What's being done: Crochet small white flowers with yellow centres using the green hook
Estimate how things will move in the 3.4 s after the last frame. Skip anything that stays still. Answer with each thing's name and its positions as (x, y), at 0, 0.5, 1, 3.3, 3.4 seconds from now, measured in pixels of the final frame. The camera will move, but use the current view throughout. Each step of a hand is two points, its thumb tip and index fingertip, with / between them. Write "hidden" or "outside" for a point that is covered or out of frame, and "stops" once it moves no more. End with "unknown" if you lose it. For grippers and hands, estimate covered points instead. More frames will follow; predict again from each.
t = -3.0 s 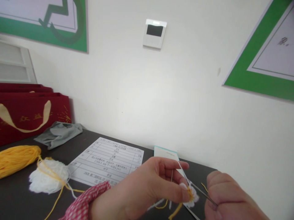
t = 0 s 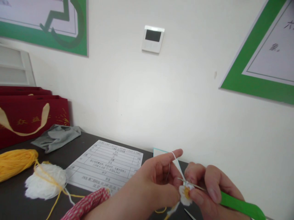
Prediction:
green-handled crochet hook: (233, 203) (232, 207) hidden (254, 214) (251, 202)
white and yellow crochet flower in progress: (186, 193) (185, 189) (186, 190) (188, 211) (190, 208)
left hand: (188, 199)/(185, 154) (184, 194)/(175, 144) (202, 188)/(172, 145) (195, 215)/(203, 185) (200, 209)/(200, 179)

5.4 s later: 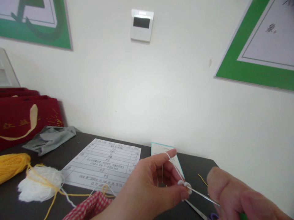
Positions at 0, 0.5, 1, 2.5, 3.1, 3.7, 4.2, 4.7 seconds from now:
green-handled crochet hook: hidden hidden (232, 198) (242, 177) (255, 188) (219, 210) outside (173, 211)
white and yellow crochet flower in progress: (185, 189) (182, 181) (178, 174) (196, 203) (193, 201) (187, 190) (161, 185) (158, 189)
left hand: (194, 197)/(181, 151) (187, 183)/(186, 170) (185, 172)/(166, 140) (204, 203)/(188, 165) (202, 202)/(186, 163) (197, 186)/(178, 155) (162, 180)/(151, 159) (155, 189)/(153, 189)

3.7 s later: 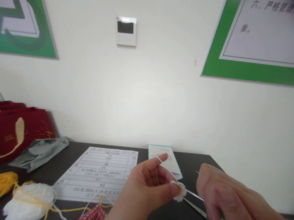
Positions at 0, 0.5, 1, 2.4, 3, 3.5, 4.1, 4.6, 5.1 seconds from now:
green-handled crochet hook: (208, 207) outside (168, 213) outside (193, 193) (185, 192) (184, 195) (200, 212) outside
white and yellow crochet flower in progress: (178, 191) (156, 188) (155, 192) (161, 206) (162, 214) (161, 212) (158, 204) (159, 215) outside
left hand: (186, 186)/(170, 155) (157, 183)/(147, 162) (152, 193)/(150, 193) (163, 200)/(155, 173) (166, 209)/(163, 188) (165, 205)/(166, 190) (165, 201)/(162, 183) (166, 215)/(168, 198) outside/(174, 211)

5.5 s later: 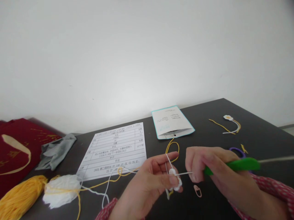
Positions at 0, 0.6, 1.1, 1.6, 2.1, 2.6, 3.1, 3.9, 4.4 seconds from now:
green-handled crochet hook: (227, 167) (248, 206) (257, 201) (218, 157) (222, 161) (234, 192) (212, 156) (230, 176) (223, 174)
white and yellow crochet flower in progress: (175, 180) (177, 186) (180, 193) (171, 173) (171, 171) (170, 171) (170, 170) (170, 174) (168, 170)
left hand: (182, 181)/(180, 154) (182, 191)/(189, 166) (185, 198)/(195, 172) (179, 175)/(176, 150) (176, 167)/(173, 147) (178, 166)/(170, 143) (177, 167)/(168, 141) (177, 176)/(181, 155) (173, 170)/(180, 155)
right hand: (197, 150)/(198, 186) (227, 213)/(208, 219) (226, 193)/outside (193, 142)/(194, 176) (197, 144)/(196, 178) (210, 172)/(194, 192) (193, 138)/(192, 168) (204, 160)/(196, 189) (200, 157)/(192, 186)

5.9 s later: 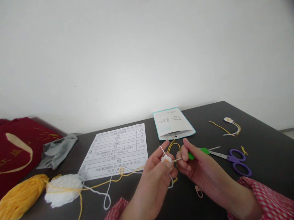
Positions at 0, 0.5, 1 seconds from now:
green-handled crochet hook: (198, 154) (231, 189) (236, 195)
white and yellow crochet flower in progress: (167, 161) (170, 170) (173, 170)
left hand: (174, 159)/(170, 142) (175, 173)/(182, 157) (177, 172)/(181, 156)
right hand: (183, 138)/(185, 160) (207, 182)/(192, 197) (210, 190)/(198, 197)

